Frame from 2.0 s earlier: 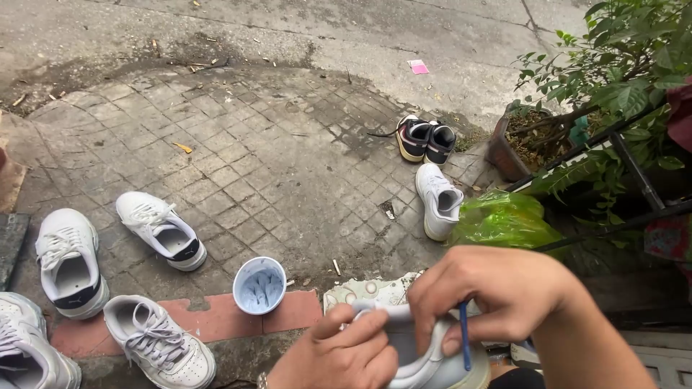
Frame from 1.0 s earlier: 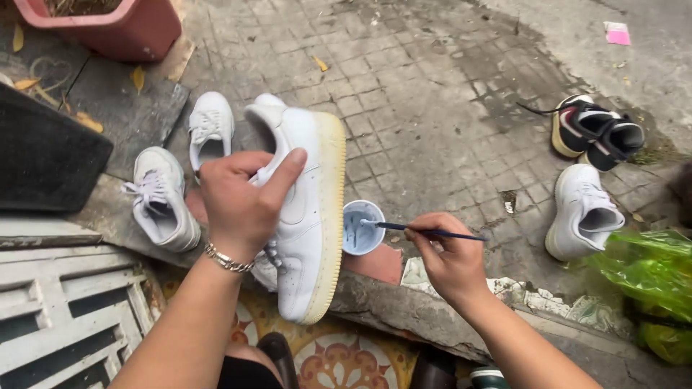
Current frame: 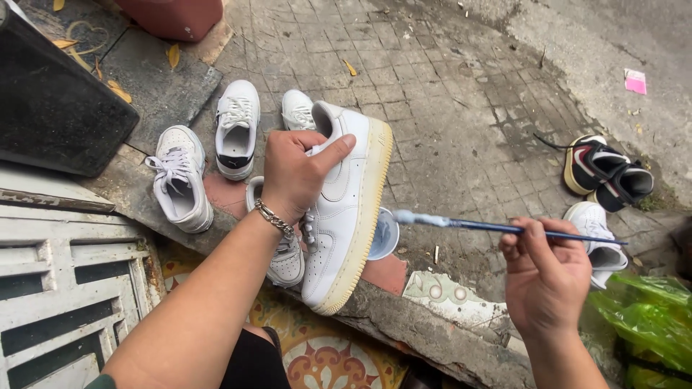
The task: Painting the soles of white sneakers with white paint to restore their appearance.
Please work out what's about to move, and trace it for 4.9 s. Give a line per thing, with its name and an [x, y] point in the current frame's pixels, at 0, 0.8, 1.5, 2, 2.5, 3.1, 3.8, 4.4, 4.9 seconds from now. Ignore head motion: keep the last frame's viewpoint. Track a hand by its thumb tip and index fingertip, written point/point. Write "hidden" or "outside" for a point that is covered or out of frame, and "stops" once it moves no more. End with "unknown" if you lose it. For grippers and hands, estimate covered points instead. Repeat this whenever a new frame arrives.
white sneaker with yellowed sole: [346, 205] [376, 231] [378, 227] [369, 224] [367, 222] [360, 219] [367, 224] [338, 209] [337, 208]
blue-handled paintbrush: [508, 228] [525, 261] [537, 270] [540, 301] [525, 310] [528, 312] [528, 262] [409, 247] [489, 225]
left hand: [353, 138]/[307, 170] [390, 159]/[354, 191] [391, 154]/[347, 188] [383, 152]/[337, 182] [377, 148]/[349, 181] [374, 148]/[328, 176] [386, 158]/[335, 183] [350, 145]/[326, 173] [356, 140]/[305, 170]
right hand: [531, 227]/[542, 227] [545, 269]/[567, 269] [559, 269]/[575, 272] [560, 301]/[580, 304] [541, 308]/[560, 306] [539, 313]/[557, 312] [546, 257]/[560, 263] [389, 246]/[393, 247] [503, 220]/[511, 221]

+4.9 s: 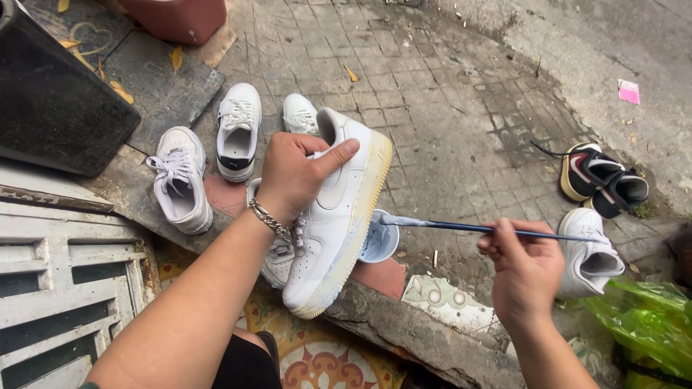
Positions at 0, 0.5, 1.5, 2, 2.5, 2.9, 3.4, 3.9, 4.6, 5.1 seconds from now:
white sneaker with yellowed sole: [337, 211] [361, 243] [371, 243] [372, 240] [375, 244] [377, 249] [375, 255] [374, 266] [372, 265] [367, 248]
blue-handled paintbrush: [487, 229] [532, 236] [529, 264] [534, 290] [550, 276] [575, 271] [581, 293] [593, 282] [597, 275] [581, 257]
left hand: [356, 143]/[306, 173] [392, 166]/[353, 199] [399, 171]/[343, 198] [401, 175]/[341, 197] [406, 186]/[343, 205] [409, 194]/[347, 213] [413, 206]/[354, 224] [420, 226]/[354, 230] [410, 214]/[352, 230] [402, 196]/[345, 217]
right hand: [501, 225]/[509, 225] [550, 246]/[570, 250] [546, 268]/[565, 273] [560, 288]/[576, 291] [570, 272]/[579, 277] [599, 268]/[616, 277] [604, 288]/[627, 298] [606, 273]/[624, 283] [618, 269]/[632, 281] [597, 250]/[610, 261]

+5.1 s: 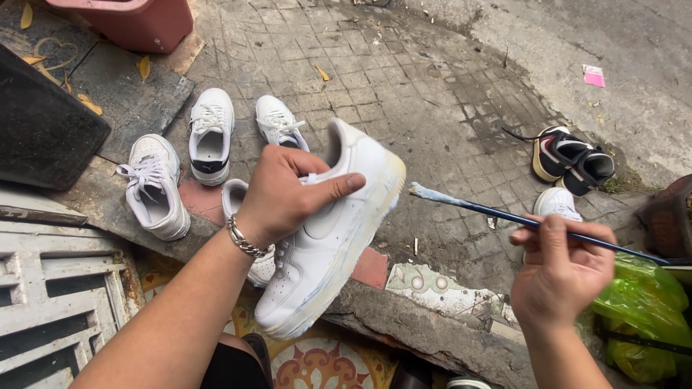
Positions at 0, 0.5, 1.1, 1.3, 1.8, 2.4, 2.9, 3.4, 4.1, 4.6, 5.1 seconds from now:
white sneaker with yellowed sole: [332, 230] [316, 190] [306, 218] [322, 230] [352, 256] [356, 259] [358, 256] [367, 253] [352, 238] [323, 148] [300, 154]
blue-handled paintbrush: [537, 225] [379, 234] [476, 212] [512, 221] [533, 253] [562, 279] [568, 278] [564, 248] [560, 235] [376, 235] [429, 211]
left hand: [363, 178]/[308, 202] [314, 187]/[282, 196] [323, 161]/[301, 188] [348, 178]/[305, 194] [367, 191]/[335, 214] [369, 193]/[341, 217] [375, 204]/[336, 223] [380, 224]/[327, 230] [366, 207]/[313, 218] [314, 166]/[316, 138] [308, 139]/[299, 141]
right hand: [551, 216]/[563, 225] [367, 232]/[367, 234] [495, 201]/[501, 201] [543, 223]/[558, 224] [561, 260]/[580, 262] [594, 278]/[612, 285] [595, 273]/[617, 281] [588, 241]/[602, 254] [582, 229]/[596, 243] [361, 236]/[369, 238] [431, 202]/[441, 205]

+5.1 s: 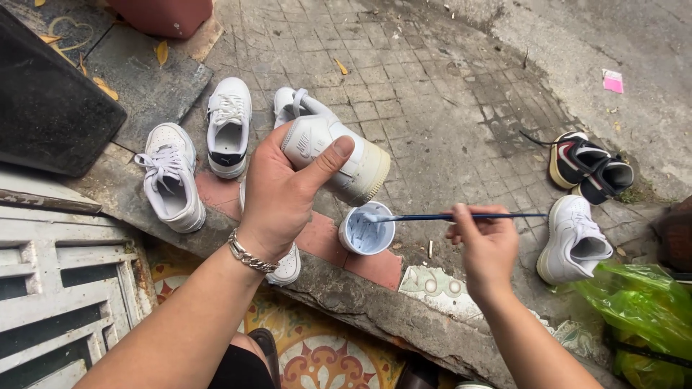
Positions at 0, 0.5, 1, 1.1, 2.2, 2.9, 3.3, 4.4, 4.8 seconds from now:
white sneaker with yellowed sole: [337, 157] [381, 178] [401, 203] [405, 206] [401, 207] [413, 203] [421, 206] [413, 193] [385, 173]
blue-handled paintbrush: [454, 217] [535, 237] [573, 262] [571, 279] [569, 259] [584, 276] [579, 264] [553, 248] [549, 233]
left hand: [348, 142]/[336, 142] [386, 179]/[379, 168] [408, 196]/[401, 186] [412, 199]/[407, 191] [395, 193]/[394, 182] [408, 215]/[400, 210] [421, 241]/[392, 242] [393, 239]/[391, 208] [369, 196]/[358, 175]
right hand: [457, 208]/[467, 212] [569, 245]/[587, 244] [600, 274]/[622, 279] [598, 287]/[619, 294] [604, 271]/[625, 275] [619, 274]/[629, 281] [614, 261]/[619, 273] [589, 245]/[598, 257] [582, 231]/[591, 245]

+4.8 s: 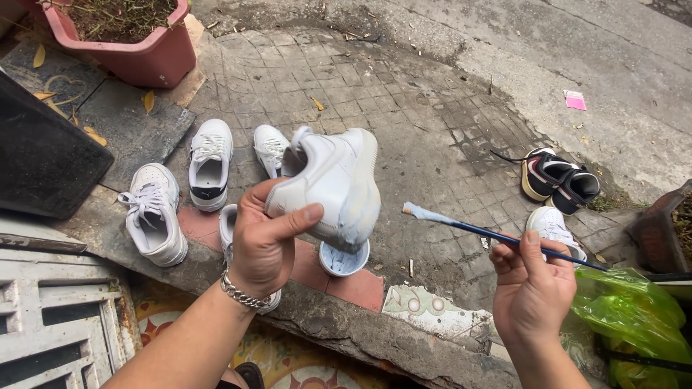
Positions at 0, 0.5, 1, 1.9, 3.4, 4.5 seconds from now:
white sneaker with yellowed sole: [333, 189] [278, 163] [305, 162] [318, 157] [383, 220] [391, 220]
blue-handled paintbrush: [503, 238] [370, 251] [367, 254] [422, 232] [522, 271] [526, 265]
left hand: [319, 210]/[310, 193] [244, 145]/[258, 132] [287, 184]/[284, 187] [308, 183]/[298, 149] [365, 236]/[364, 197] [360, 242]/[362, 203]
right hand: [530, 233]/[541, 246] [359, 250]/[363, 251] [355, 258]/[359, 254] [413, 226]/[421, 229] [547, 280]/[566, 285] [553, 263]/[565, 271]

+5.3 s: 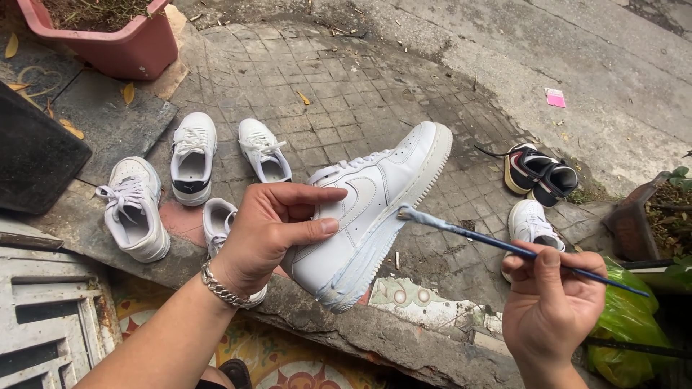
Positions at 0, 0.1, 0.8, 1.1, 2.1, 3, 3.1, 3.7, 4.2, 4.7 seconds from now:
white sneaker with yellowed sole: [370, 213] [369, 213] [362, 223] [361, 225] [359, 230] [356, 211] [336, 174] [242, 130] [268, 143] [328, 218]
blue-handled paintbrush: [523, 253] [503, 272] [524, 268] [545, 252] [546, 256] [563, 241] [531, 238] [355, 234] [407, 212] [509, 222]
left hand: [337, 230]/[342, 195] [339, 229]/[342, 194] [335, 234]/[341, 199] [334, 234]/[340, 199] [336, 240]/[342, 206] [326, 228]/[290, 194] [312, 199]/[272, 179] [262, 156]/[243, 133] [253, 132]/[252, 136] [312, 192]/[318, 193]
right hand: [550, 253]/[566, 259] [531, 270]/[547, 273] [550, 264]/[570, 267] [567, 252]/[588, 260] [562, 253]/[582, 262] [580, 235]/[596, 250] [540, 231]/[554, 241] [342, 234]/[348, 234] [411, 203]/[419, 202] [538, 230]/[553, 231]

